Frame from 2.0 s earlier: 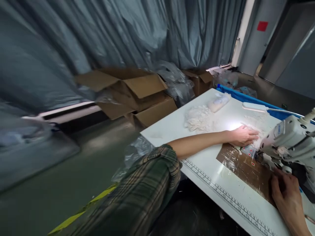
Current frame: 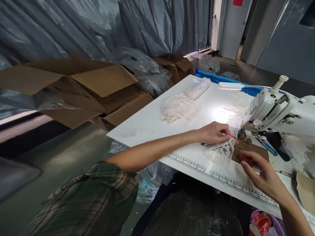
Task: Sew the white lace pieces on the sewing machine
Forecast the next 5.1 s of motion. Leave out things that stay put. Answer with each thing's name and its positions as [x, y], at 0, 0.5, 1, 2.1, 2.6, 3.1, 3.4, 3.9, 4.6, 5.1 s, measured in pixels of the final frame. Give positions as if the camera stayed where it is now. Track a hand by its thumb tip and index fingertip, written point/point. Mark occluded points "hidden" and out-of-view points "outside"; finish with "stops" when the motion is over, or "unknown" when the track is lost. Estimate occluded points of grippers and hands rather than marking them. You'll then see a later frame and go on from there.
white lace piece: [220, 150] [227, 141] [228, 145] [231, 145] [231, 145] [230, 144] [231, 144] [231, 143] [231, 138] [232, 135]
left hand: [229, 138]/[228, 138] [228, 125]/[230, 125] [233, 144]/[235, 139] [233, 143]/[232, 146] [233, 144]/[233, 146] [233, 140]/[234, 141] [233, 144]/[234, 141] [233, 144]/[235, 141] [234, 140]/[237, 138] [234, 139]/[238, 139]
right hand: [241, 164]/[238, 155] [238, 142]/[240, 143] [238, 145]/[236, 145] [241, 149]/[234, 142] [246, 148]/[238, 141] [241, 152]/[233, 147] [241, 153]/[233, 148] [241, 153]/[233, 147] [240, 151]/[233, 143] [241, 150]/[233, 143]

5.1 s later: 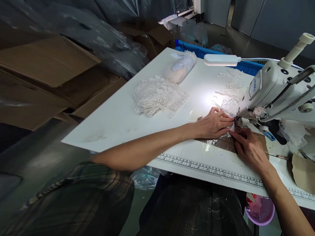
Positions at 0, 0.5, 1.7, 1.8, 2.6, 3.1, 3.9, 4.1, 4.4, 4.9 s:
white lace piece: [227, 123] [229, 118] [229, 121] [229, 121] [230, 109] [230, 110] [230, 111] [230, 111] [230, 110] [229, 106]
left hand: [229, 129]/[234, 126] [230, 127]/[233, 127] [230, 119]/[231, 119] [231, 121]/[230, 122] [234, 124]/[232, 125] [233, 126]/[230, 127] [232, 127]/[229, 129] [231, 127]/[228, 130] [230, 129]/[228, 131] [228, 130]/[227, 129]
right hand: [237, 139]/[228, 132] [237, 139]/[229, 132] [252, 130]/[250, 131] [251, 131]/[248, 131] [247, 132]/[243, 131] [243, 133]/[237, 125] [247, 132]/[241, 123] [242, 135]/[234, 128] [239, 137]/[231, 128] [238, 136]/[232, 127]

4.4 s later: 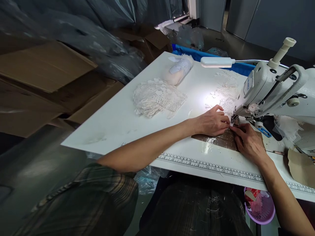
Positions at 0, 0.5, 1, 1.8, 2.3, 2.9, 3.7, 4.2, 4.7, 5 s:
white lace piece: [227, 109] [226, 105] [225, 104] [225, 102] [225, 101] [224, 101] [225, 101] [229, 97] [219, 98] [220, 98]
left hand: [227, 127]/[226, 130] [225, 129]/[225, 127] [226, 128]/[228, 123] [226, 125]/[229, 124] [226, 125]/[229, 125] [226, 126]/[229, 125] [228, 122]/[230, 114] [226, 114]/[229, 115] [207, 125]/[212, 122] [224, 109]/[227, 99]
right hand: [236, 134]/[229, 127] [235, 134]/[230, 126] [240, 133]/[236, 127] [247, 121]/[247, 129] unknown

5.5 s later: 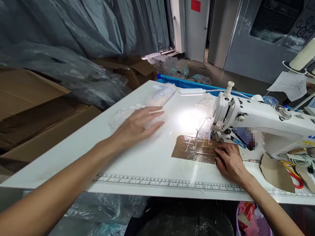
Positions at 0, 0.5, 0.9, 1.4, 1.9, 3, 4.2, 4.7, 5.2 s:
white lace piece: hidden hidden [134, 128] [165, 149] [191, 154] [193, 152] [196, 159] [195, 149] [203, 146]
left hand: [163, 123]/[166, 116] [134, 114]/[139, 117] [158, 131]/[155, 131] [178, 141]/[177, 142] [190, 137]/[188, 138] [183, 139]/[185, 134] [206, 152]/[208, 149] [206, 137]/[204, 135] [203, 152]/[203, 151]
right hand: [217, 158]/[214, 151] [202, 151]/[198, 152] [203, 153]/[199, 152] [205, 149]/[202, 149] [210, 144]/[209, 145] [208, 149]/[210, 146] [207, 154]/[208, 158] [205, 149]/[211, 151] [214, 147]/[210, 141]

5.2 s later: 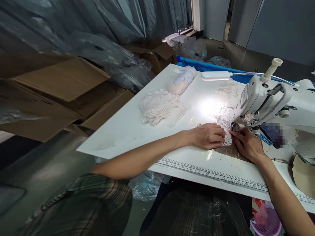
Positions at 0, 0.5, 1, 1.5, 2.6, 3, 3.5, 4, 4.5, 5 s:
white lace piece: [223, 136] [223, 135] [224, 133] [223, 132] [224, 131] [224, 130] [225, 129] [226, 124] [226, 123] [227, 121]
left hand: [223, 143]/[222, 141] [224, 135]/[224, 137] [223, 139]/[223, 142] [222, 138]/[222, 141] [224, 143]/[225, 142] [225, 140]/[225, 133] [225, 144]/[228, 133] [228, 137]/[227, 132] [227, 136]/[229, 131] [227, 136]/[230, 132]
right hand: [234, 138]/[229, 131] [235, 147]/[226, 145] [238, 137]/[229, 131] [236, 137]/[229, 129] [234, 145]/[225, 142] [236, 144]/[226, 141] [234, 145]/[225, 142] [235, 143]/[226, 139] stops

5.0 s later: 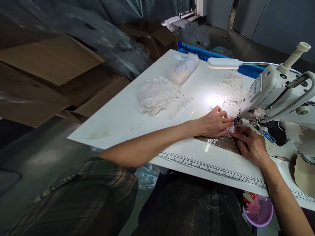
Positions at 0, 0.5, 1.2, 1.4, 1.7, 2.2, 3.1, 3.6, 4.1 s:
left hand: [229, 131]/[232, 127] [231, 130]/[229, 132] [232, 127]/[229, 126] [232, 125]/[231, 123] [228, 129]/[229, 128] [231, 124]/[231, 126] [232, 127]/[230, 128] [231, 127]/[229, 129] [229, 130]/[229, 131]
right hand: [238, 139]/[228, 134] [238, 139]/[229, 134] [238, 136]/[231, 128] [244, 133]/[238, 124] [246, 132]/[241, 128] [238, 138]/[231, 131] [242, 136]/[233, 131] [244, 135]/[235, 129] [239, 137]/[231, 129]

